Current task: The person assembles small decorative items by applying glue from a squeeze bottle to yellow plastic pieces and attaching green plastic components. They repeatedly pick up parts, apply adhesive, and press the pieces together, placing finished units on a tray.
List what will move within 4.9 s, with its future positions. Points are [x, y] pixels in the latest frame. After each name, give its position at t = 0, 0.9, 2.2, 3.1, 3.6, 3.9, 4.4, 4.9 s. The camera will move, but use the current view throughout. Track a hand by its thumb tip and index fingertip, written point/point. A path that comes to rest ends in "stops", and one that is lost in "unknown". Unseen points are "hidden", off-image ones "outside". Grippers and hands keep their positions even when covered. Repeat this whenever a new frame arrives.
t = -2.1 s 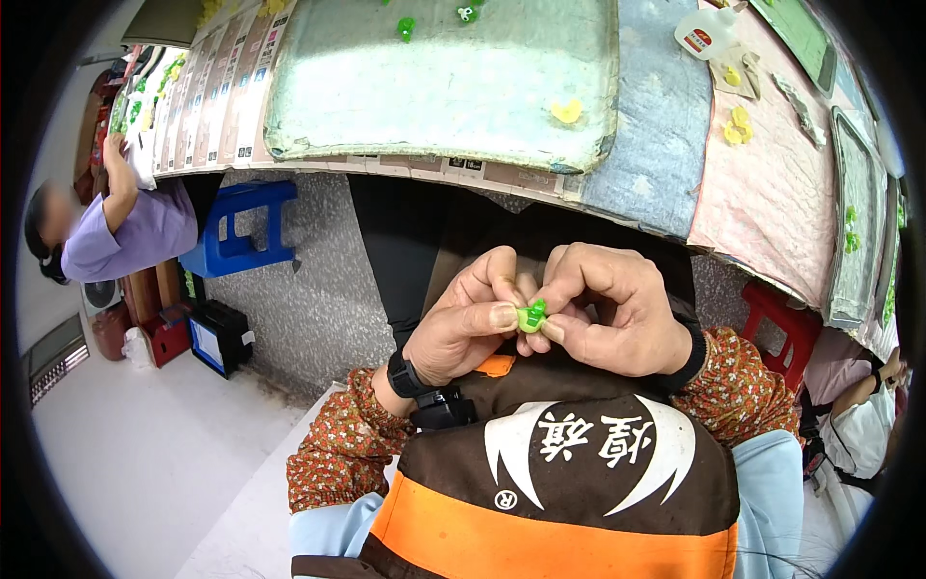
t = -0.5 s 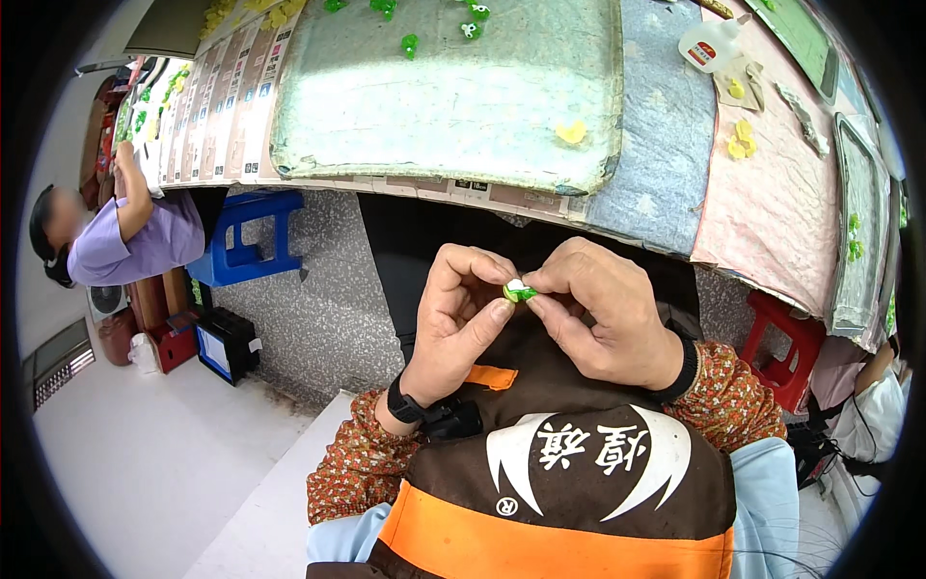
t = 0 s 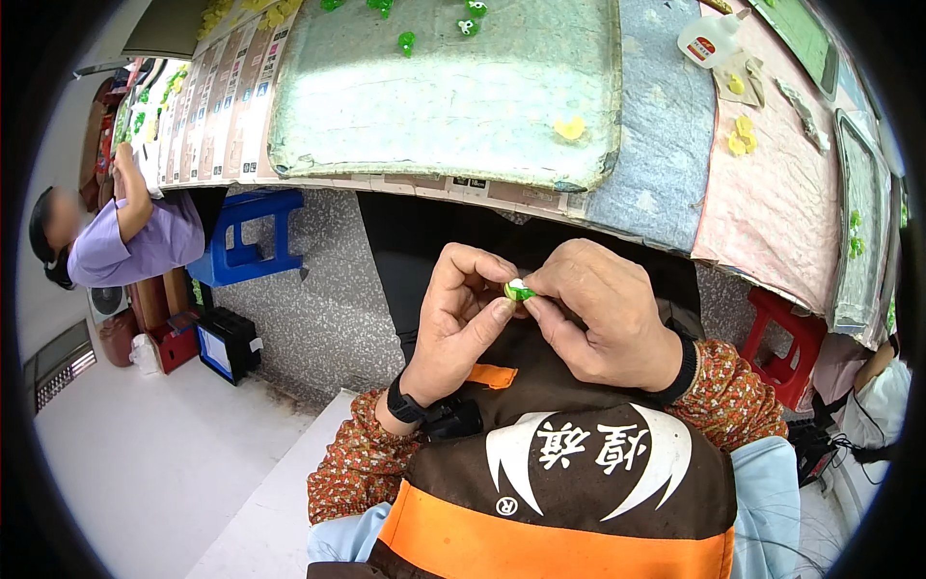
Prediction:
green toy figure with yellow shell: [517, 291] [516, 299] [524, 313] [529, 325] [548, 321] [550, 322] [534, 327] [529, 298]
left hand: [511, 304]/[499, 273] [501, 287]/[493, 287] [509, 316]/[499, 307] [515, 320]/[502, 317] [533, 315]/[519, 309] [536, 317]/[521, 307] [517, 319]/[506, 313] [507, 287]/[508, 281]
right hand: [539, 303]/[547, 291] [534, 304]/[542, 300] [544, 317]/[547, 313] [547, 330]/[561, 329] [564, 327]/[581, 328] [566, 328]/[583, 329] [550, 330]/[567, 332] [553, 303]/[548, 297]

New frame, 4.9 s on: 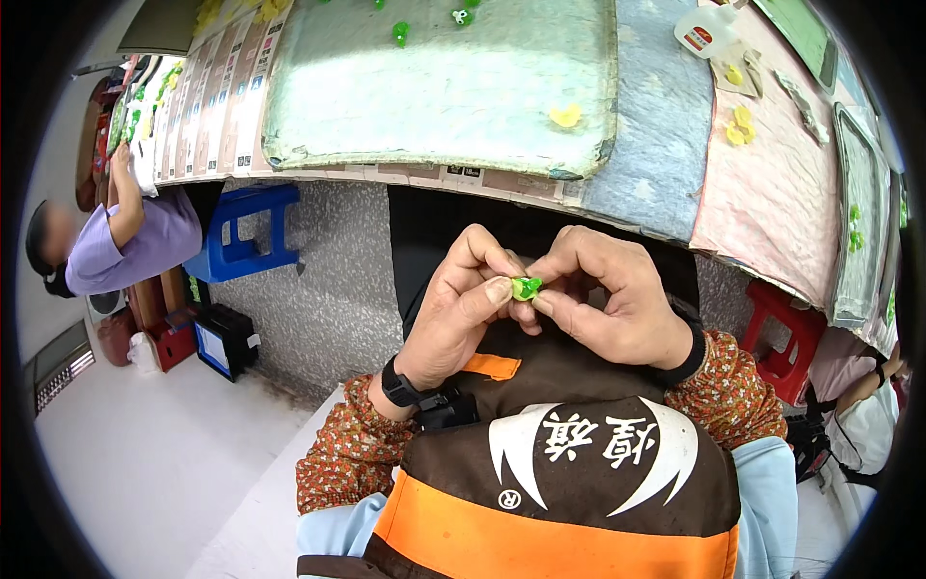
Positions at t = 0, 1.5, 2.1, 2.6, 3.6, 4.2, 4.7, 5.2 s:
green toy figure with yellow shell: [525, 288] [519, 274] [520, 271] [519, 270] [518, 280] [510, 285] [849, 209] [853, 225]
left hand: [502, 276]/[504, 271] [498, 260]/[505, 258] [506, 275]/[507, 257] [501, 273]/[508, 257] [516, 297]/[504, 258] [516, 300]/[503, 264] [498, 257]/[498, 245] [473, 227]/[485, 219]
right hand: [549, 293]/[544, 287] [539, 285]/[549, 281] [541, 280]/[555, 277] [544, 277]/[554, 274] [543, 288]/[544, 272] [541, 299]/[549, 289] [858, 231]/[862, 228] [845, 194]/[850, 177]

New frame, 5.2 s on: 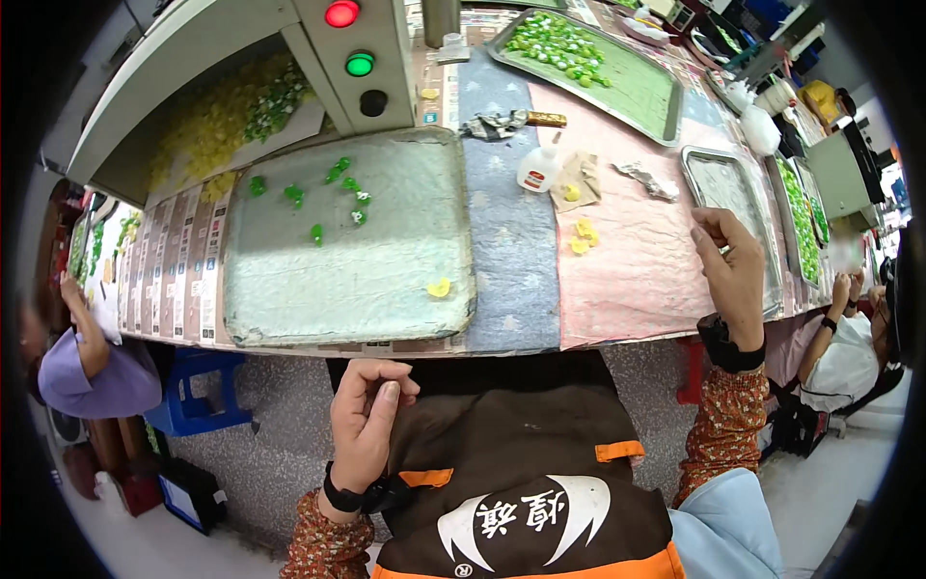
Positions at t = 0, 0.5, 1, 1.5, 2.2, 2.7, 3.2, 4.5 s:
white glue squeeze bottle: [538, 169] [534, 166] [646, 174] [670, 269] [551, 329] [494, 361] [478, 369] [505, 432]
yellow plastic shell piece: [583, 229] [583, 229] [583, 229] hidden hidden [458, 379] [442, 381] [427, 409]
left hand: [393, 381]/[401, 373] [331, 271]/[332, 260] [527, 280]/[520, 273] [579, 240]/[579, 224] [490, 358]/[508, 335] [461, 395]/[450, 363] [451, 394]/[445, 359] [429, 423]/[428, 387]
right hand: [698, 231]/[701, 212] [538, 179]/[538, 147] [646, 157]/[639, 146] [659, 256]/[659, 241] [515, 350]/[527, 314] [460, 373]/[470, 347] [443, 378]/[456, 356] [489, 456]/[482, 420]

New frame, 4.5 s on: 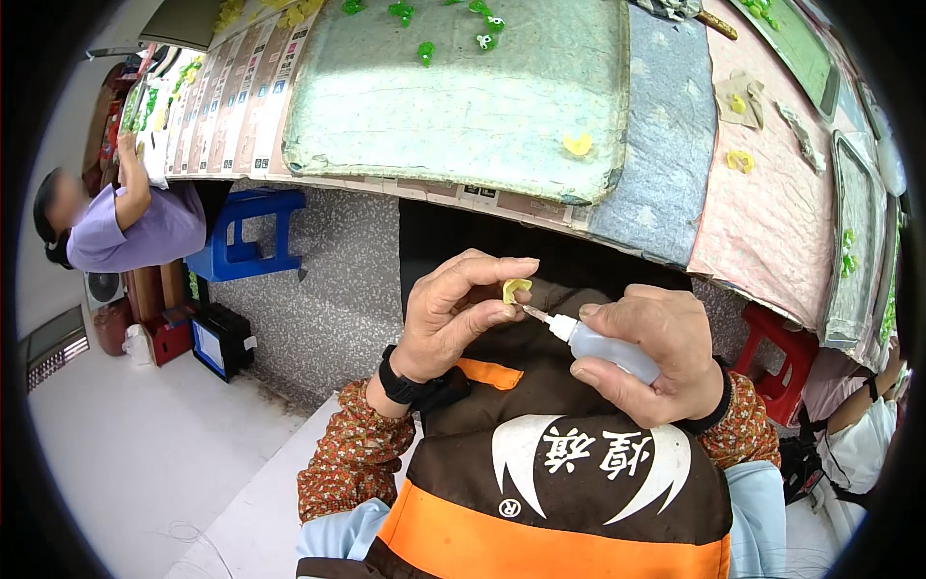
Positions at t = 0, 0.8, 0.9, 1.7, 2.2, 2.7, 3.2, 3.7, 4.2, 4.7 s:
white glue squeeze bottle: [613, 352] [623, 342] [623, 342] [613, 338] [612, 339] [667, 279] [667, 305] [623, 345] [617, 336] [652, 304]
left hand: [514, 310]/[526, 264] [492, 287]/[520, 266] [490, 286]/[519, 265] [499, 299]/[511, 265] [507, 307]/[516, 267] [504, 302]/[512, 261] [501, 300]/[513, 258] [512, 306]/[518, 261] stops
right hand: [580, 374]/[591, 326] [588, 360]/[606, 309] [588, 359]/[606, 309] [580, 355]/[594, 308] [578, 352]/[591, 309] [644, 306]/[665, 221] [645, 336]/[659, 261] [592, 367]/[599, 317] [587, 355]/[590, 308] [620, 331]/[640, 265]

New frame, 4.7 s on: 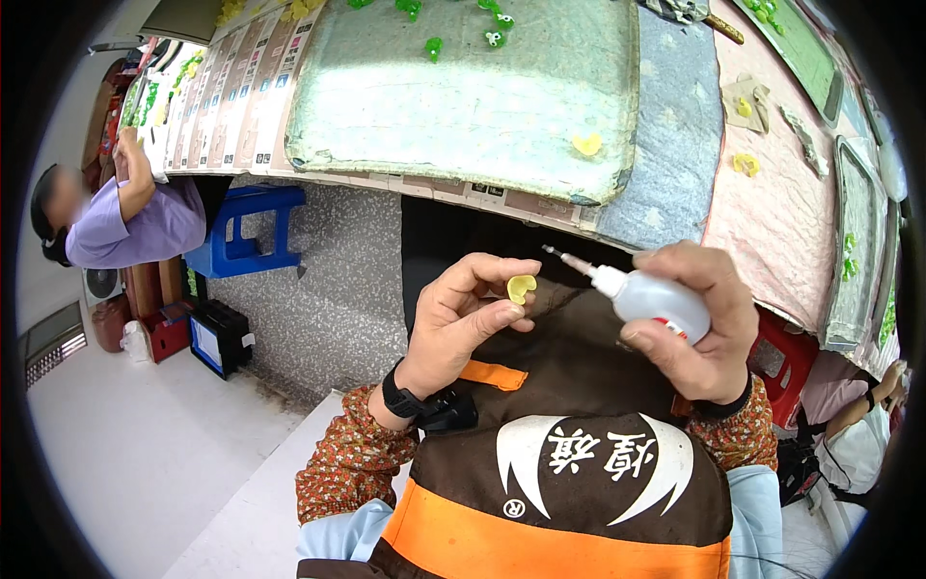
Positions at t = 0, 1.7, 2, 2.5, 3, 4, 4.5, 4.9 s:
yellow plastic shell piece: [521, 288] [456, 242] [437, 245] [446, 234] [439, 241] [438, 246] [439, 240] [446, 234]
left hand: [518, 307]/[528, 263] [437, 257]/[470, 218] [417, 260]/[452, 220] [428, 246]/[459, 211] [423, 253]/[453, 219] [417, 256]/[451, 220] [418, 253]/[452, 214] [426, 249]/[456, 210]
right hand: [628, 332]/[648, 266] [630, 48]/[609, 28] [524, 33]/[500, 35] [544, 52]/[510, 36] [557, 28]/[535, 8] [532, 30]/[508, 16] [544, 39]/[524, 22] [529, 44]/[511, 28]

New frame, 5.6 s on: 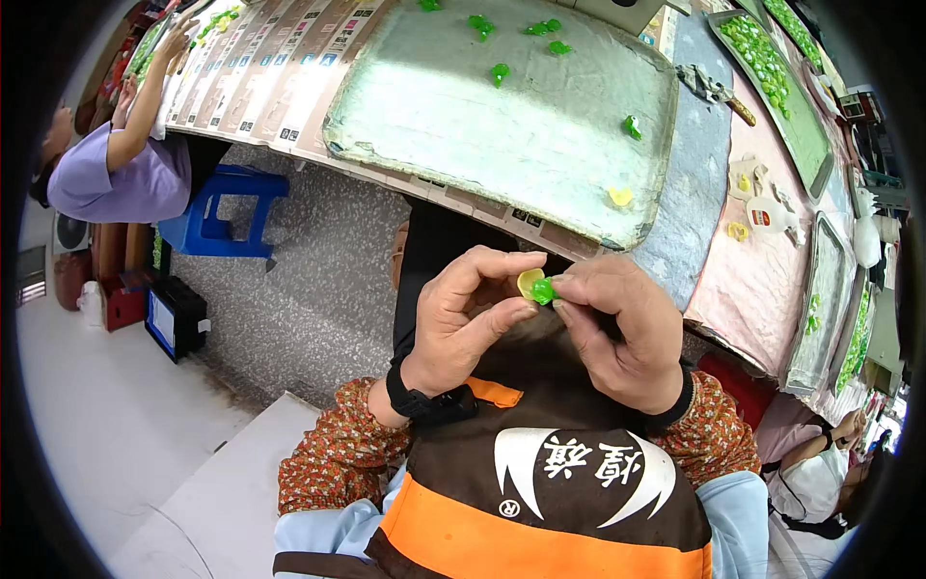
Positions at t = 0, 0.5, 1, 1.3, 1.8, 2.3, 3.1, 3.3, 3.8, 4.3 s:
yellow plastic shell piece: [530, 282] [539, 298] [548, 301] [546, 294] [545, 290] [543, 289] [546, 288] [549, 287] [570, 297] [572, 306]
green toy figure with white face: [543, 291] [560, 300] [577, 299] [591, 288] [654, 243] [687, 233] [689, 225] [693, 227] [610, 303] [598, 304]
left hand: [530, 308]/[535, 256] [542, 320]/[551, 274] [551, 321]/[556, 277] [544, 316]/[552, 273] [541, 309]/[547, 267] [538, 306]/[545, 266] [541, 303]/[551, 264] [544, 303]/[552, 260] [564, 323]/[575, 273] [572, 326]/[588, 281]
right hand: [559, 304]/[564, 286] [566, 310]/[578, 293] [578, 315]/[588, 301] [588, 305]/[589, 290] [642, 257]/[651, 255] [677, 247]/[687, 248] [677, 240]/[683, 229] [687, 242]/[692, 232] [597, 322]/[618, 303] [596, 317]/[608, 311]

